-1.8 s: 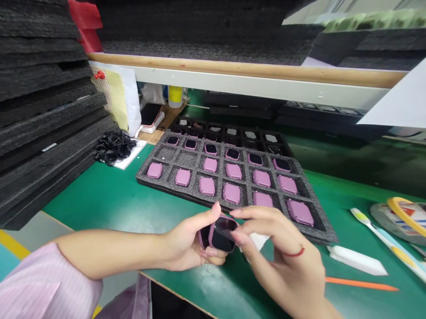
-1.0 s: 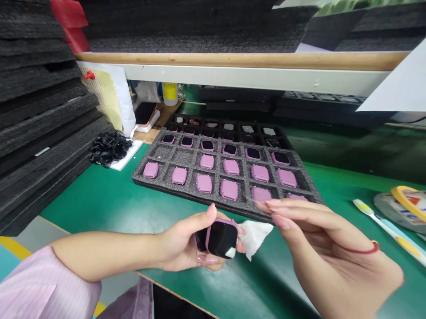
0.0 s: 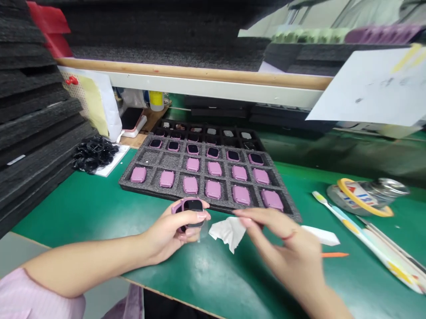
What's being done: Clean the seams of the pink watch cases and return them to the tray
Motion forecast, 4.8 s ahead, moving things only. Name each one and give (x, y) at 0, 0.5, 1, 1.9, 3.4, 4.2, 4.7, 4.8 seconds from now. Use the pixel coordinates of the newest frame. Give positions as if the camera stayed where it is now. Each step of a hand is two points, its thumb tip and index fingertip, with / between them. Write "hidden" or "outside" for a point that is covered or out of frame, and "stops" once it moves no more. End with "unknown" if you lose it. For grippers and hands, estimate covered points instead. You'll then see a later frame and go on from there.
pink watch case: (192, 211) (199, 225) (200, 221) (203, 226) (206, 236) (207, 239) (184, 163) (170, 157)
pink watch case: (178, 211) (182, 222) (185, 220) (189, 225) (190, 242) (188, 240) (190, 228) (189, 219)
white wiping cloth: (228, 232) (330, 177) (392, 182) (220, 239) (231, 235) stops
left hand: (209, 217)/(207, 208) (220, 235)/(213, 226) (223, 231)/(214, 222) (231, 241)/(206, 228) (208, 205)/(212, 238) (207, 201)/(215, 236) (225, 233)/(205, 231) (210, 207)/(205, 229)
right hand: (243, 220)/(235, 218) (333, 173)/(334, 173) (416, 158)/(410, 150) (213, 218)/(215, 230) (227, 267)/(205, 252) (204, 250)/(205, 222) (176, 166)/(180, 158) (166, 161)/(168, 153)

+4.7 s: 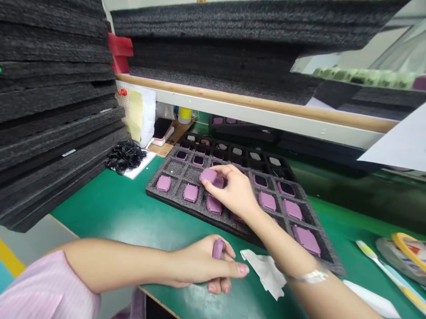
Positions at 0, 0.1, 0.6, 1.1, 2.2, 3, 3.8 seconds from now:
pink watch case: (212, 178) (197, 170) stops
pink watch case: (218, 250) (216, 240) (226, 249) (232, 250) (240, 255) (241, 267) (235, 239)
left hand: (264, 267)/(231, 257) (245, 233)/(232, 254) (232, 215)/(240, 244) (234, 216)/(248, 250) (239, 221)/(260, 254) (251, 238)/(242, 260) (231, 213)/(231, 240)
right hand: (204, 180)/(208, 172) (194, 173)/(196, 165) (219, 268)/(230, 248) (270, 233)/(270, 244) (279, 296)/(259, 270) (232, 274)/(239, 244) (232, 245)/(236, 223)

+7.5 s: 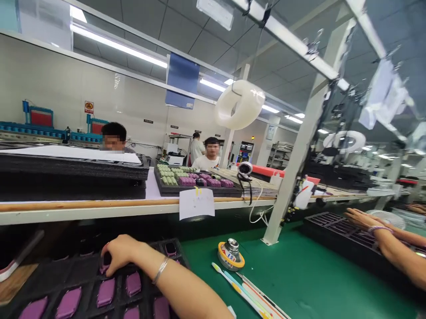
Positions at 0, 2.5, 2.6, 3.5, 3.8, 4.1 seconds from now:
set of four pink watch cases: (106, 261) (129, 260) (129, 259) (145, 259) outside outside
right hand: (103, 269)/(105, 259) (128, 271)/(132, 260) (129, 269)/(132, 260) (131, 269)/(134, 256) outside/(129, 317) outside

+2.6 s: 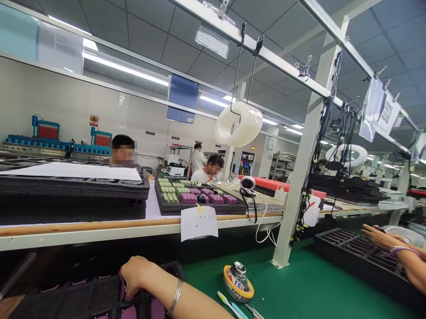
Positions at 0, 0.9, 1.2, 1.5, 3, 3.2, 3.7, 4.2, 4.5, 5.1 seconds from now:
set of four pink watch cases: (124, 285) (141, 288) outside outside outside outside outside outside outside outside
right hand: (123, 299)/(127, 286) (126, 300)/(130, 284) outside outside outside outside outside outside outside outside

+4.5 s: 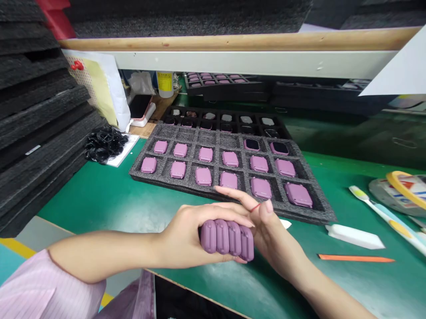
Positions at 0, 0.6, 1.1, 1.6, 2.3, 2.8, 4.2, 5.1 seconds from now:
set of four pink watch cases: (227, 239) (233, 230) (233, 232) (224, 233) (225, 232) (225, 230) hidden (227, 231)
orange plastic pry stick: (355, 259) (355, 259) (355, 259) (355, 259) (355, 259) (370, 256) outside outside
left hand: (247, 264)/(256, 229) (241, 257)/(253, 196) (258, 278)/(254, 227) (256, 272)/(243, 218) (246, 271)/(232, 205) (249, 268)/(235, 221) unknown
right hand: (262, 196)/(217, 189) (210, 236)/(233, 175) (212, 244)/(237, 182) (213, 243)/(208, 211) (325, 244)/(308, 231) (364, 256)/(352, 243) outside unknown

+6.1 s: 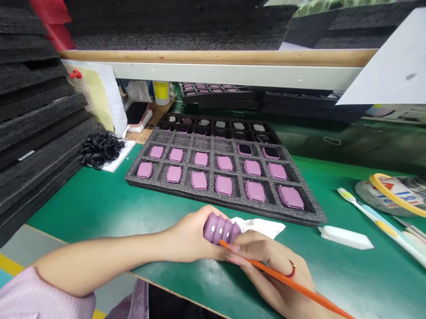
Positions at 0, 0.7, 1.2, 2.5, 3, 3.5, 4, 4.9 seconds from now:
orange plastic pry stick: (286, 280) (286, 284) (280, 286) (277, 283) (279, 280) (288, 283) (294, 276) (278, 239)
left hand: (238, 265)/(226, 225) (238, 264)/(226, 225) (241, 267)/(225, 228) (245, 268)/(226, 229) (246, 268)/(226, 229) (247, 267)/(226, 229) (246, 266)/(226, 229) (242, 267)/(225, 229)
right hand: (232, 251)/(234, 258) (233, 251)/(234, 262) (236, 254)/(235, 264) (235, 254)/(239, 266) (234, 252)/(239, 265) (233, 252)/(239, 265) (232, 246)/(236, 258) (232, 237)/(236, 248)

